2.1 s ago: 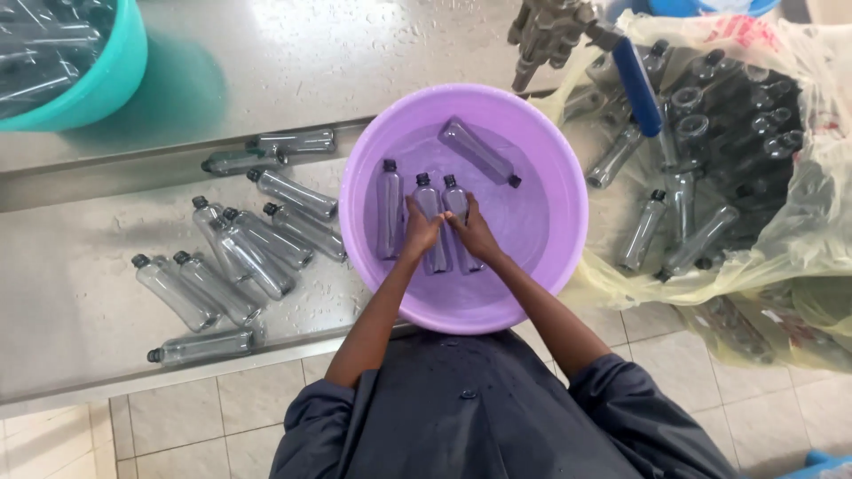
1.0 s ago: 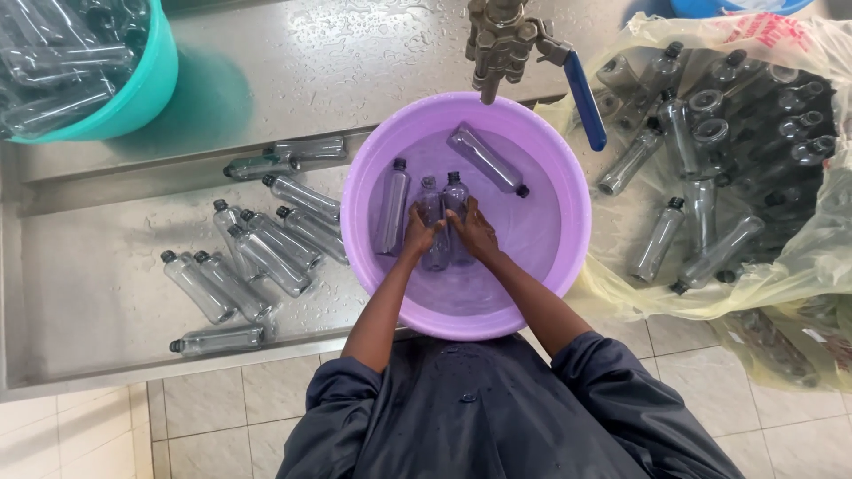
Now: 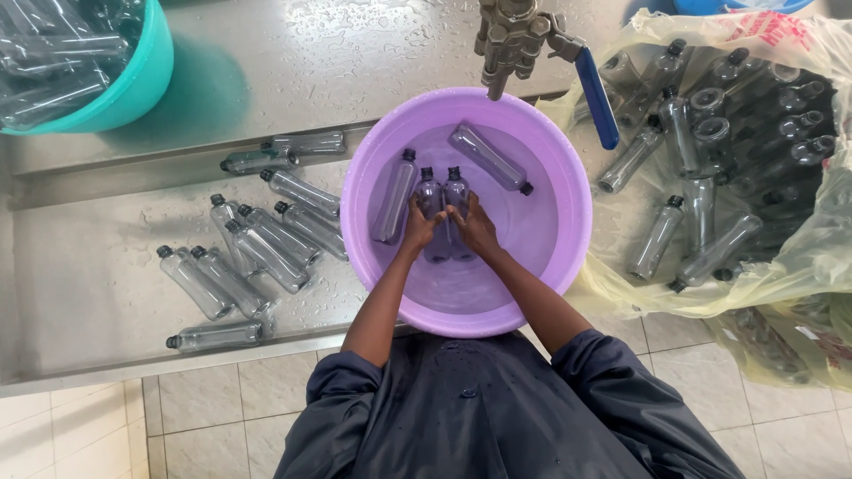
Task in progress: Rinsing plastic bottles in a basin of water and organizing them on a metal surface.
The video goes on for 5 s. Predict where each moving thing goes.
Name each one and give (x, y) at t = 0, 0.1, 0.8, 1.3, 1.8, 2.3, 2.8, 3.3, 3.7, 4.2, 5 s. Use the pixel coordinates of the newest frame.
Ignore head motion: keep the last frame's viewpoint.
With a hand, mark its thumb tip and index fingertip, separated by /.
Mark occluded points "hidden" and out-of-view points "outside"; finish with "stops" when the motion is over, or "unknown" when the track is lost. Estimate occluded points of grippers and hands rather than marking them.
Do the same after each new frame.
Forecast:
clear plastic bottle with black neck: (431, 214) (431, 214) (430, 212) (429, 213) (439, 235) (433, 224) (434, 282) (437, 269) (442, 287) (429, 304) (452, 277)
clear plastic bottle with black neck: (458, 214) (458, 213) (456, 210) (454, 209) (466, 228) (486, 225) (522, 288) (516, 268) (529, 285) (531, 289) (520, 262)
left hand: (450, 211)/(418, 189) (450, 210)/(418, 188) (448, 208)/(417, 187) (441, 197)/(420, 185) (447, 199)/(433, 172) (428, 178)/(454, 196) (427, 219)/(454, 231) (433, 231)/(453, 239) (428, 231)/(454, 239) (422, 236)/(440, 242) (438, 232)/(459, 243)
right hand: (448, 194)/(466, 184) (444, 197)/(464, 185) (443, 199)/(463, 186) (434, 195)/(466, 169) (450, 204)/(465, 157) (477, 183)/(464, 197) (498, 230)/(481, 234) (507, 227)/(482, 232) (506, 231)/(484, 235) (508, 232)/(489, 229) (513, 232)/(491, 244)

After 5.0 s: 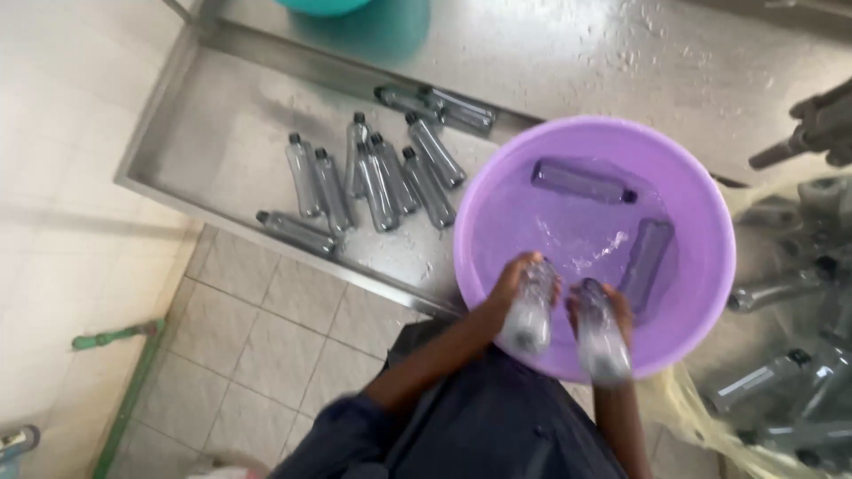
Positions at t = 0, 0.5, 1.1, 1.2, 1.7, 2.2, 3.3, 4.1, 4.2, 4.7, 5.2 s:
clear plastic bottle with black neck: (530, 307) (520, 307) (521, 318) (517, 315) (504, 284) (441, 261) (383, 184) (322, 119) (317, 109) (323, 104) (323, 104)
clear plastic bottle with black neck: (600, 331) (594, 339) (570, 324) (562, 317) (552, 285) (496, 257) (415, 186) (350, 134) (344, 122) stops
clear plastic bottle with black neck: (582, 181) (582, 181) (582, 181) (582, 181) (582, 181) (582, 181) (523, 198) (503, 197) (504, 198) (546, 207) (577, 231)
clear plastic bottle with black neck: (646, 266) (646, 266) (646, 266) (646, 266) (646, 266) (596, 212) (553, 200) (538, 190) (541, 191) (578, 212) (619, 235)
clear plastic bottle with black neck: (357, 154) (357, 154) (357, 154) (357, 154) (357, 154) (357, 154) (357, 154) (372, 62) (369, 55) (357, 58) (357, 58)
clear plastic bottle with black neck: (377, 188) (377, 188) (377, 188) (377, 188) (377, 188) (377, 188) hidden (384, 131) (377, 119) stops
clear plastic bottle with black neck: (435, 150) (435, 150) (435, 150) (435, 150) (435, 150) (435, 150) (435, 150) (442, 128) stops
clear plastic bottle with black neck: (427, 188) (427, 188) (427, 188) (427, 188) (427, 188) (427, 188) hidden (454, 156) stops
left hand: (541, 260)/(556, 281) (533, 258)/(553, 286) (538, 255)/(560, 282) (535, 252)/(564, 283) (513, 221)/(562, 254) (449, 196)/(504, 219) (371, 128)/(405, 134) (383, 172)/(345, 145) (377, 160)/(334, 131) (522, 244)/(518, 204) (558, 232)/(554, 211)
right hand: (611, 300)/(582, 298) (608, 298)/(592, 287) (605, 277)/(605, 273) (603, 267)/(604, 268) (611, 292)/(601, 282) (609, 219)/(609, 216) (545, 208)/(571, 228) (528, 221)/(564, 222) (530, 221)/(565, 221) (530, 222)/(561, 228) (547, 230)/(572, 230)

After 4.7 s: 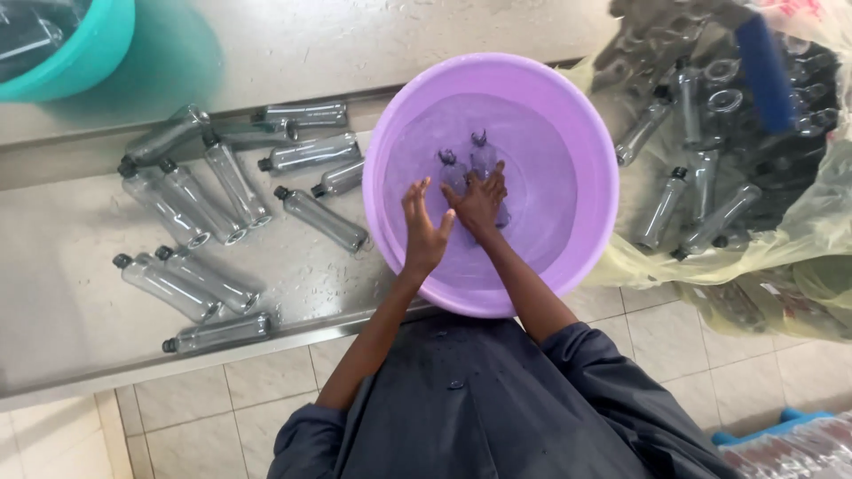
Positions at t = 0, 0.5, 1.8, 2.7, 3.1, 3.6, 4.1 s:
clear plastic bottle with black neck: (458, 186) (470, 190) (484, 201) (482, 205) (481, 224) (476, 253) (473, 246)
clear plastic bottle with black neck: (487, 176) (495, 179) (503, 196) (512, 202) (534, 219) (542, 252) (530, 244)
left hand: (448, 214)/(422, 181) (466, 179)/(452, 163) (476, 185)/(453, 149) (471, 167)/(455, 156) (457, 185)/(453, 170) (446, 207)/(473, 207) (444, 215)/(467, 222)
right hand: (440, 187)/(468, 175) (458, 185)/(477, 172) (474, 194)/(486, 186) (508, 150)/(494, 138) (531, 166)/(512, 153) (529, 202)/(509, 204) (523, 211)/(503, 211)

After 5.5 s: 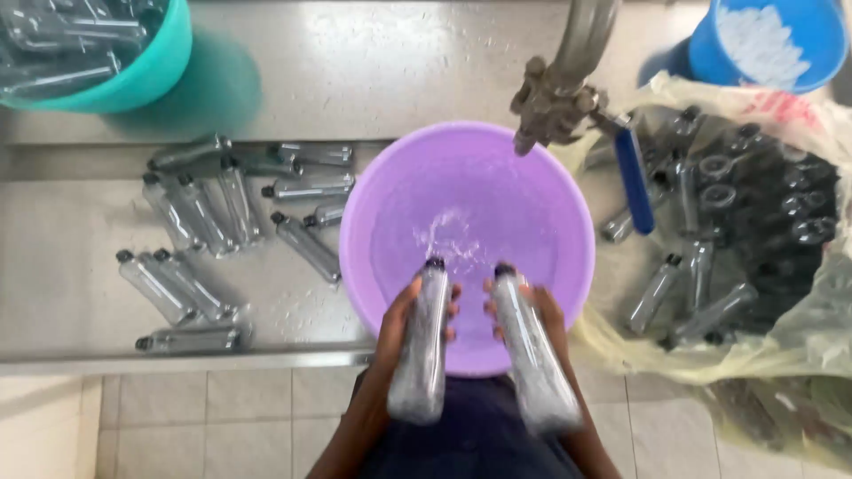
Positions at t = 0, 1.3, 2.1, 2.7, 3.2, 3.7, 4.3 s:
clear plastic bottle with black neck: (423, 342) (445, 330) (404, 321) (403, 297) (393, 309) (258, 245) hidden
clear plastic bottle with black neck: (534, 350) (495, 320) (442, 316) (441, 293) (439, 312) (284, 241) hidden
purple plastic basin: (467, 247) (467, 247) (479, 237) (468, 243) (473, 244) (468, 239) (453, 228)
left hand: (424, 278)/(447, 286) (431, 272)/(470, 283) (386, 265)/(429, 274) (389, 239)/(439, 253) (383, 259)/(435, 267) (231, 216)/(251, 206) (298, 246)/(338, 233)
right hand: (520, 274)/(503, 281) (500, 266)/(475, 275) (554, 287)/(586, 276) (540, 305)/(590, 295) (541, 308)/(590, 299) (539, 303)/(586, 296) (537, 294)/(581, 288)

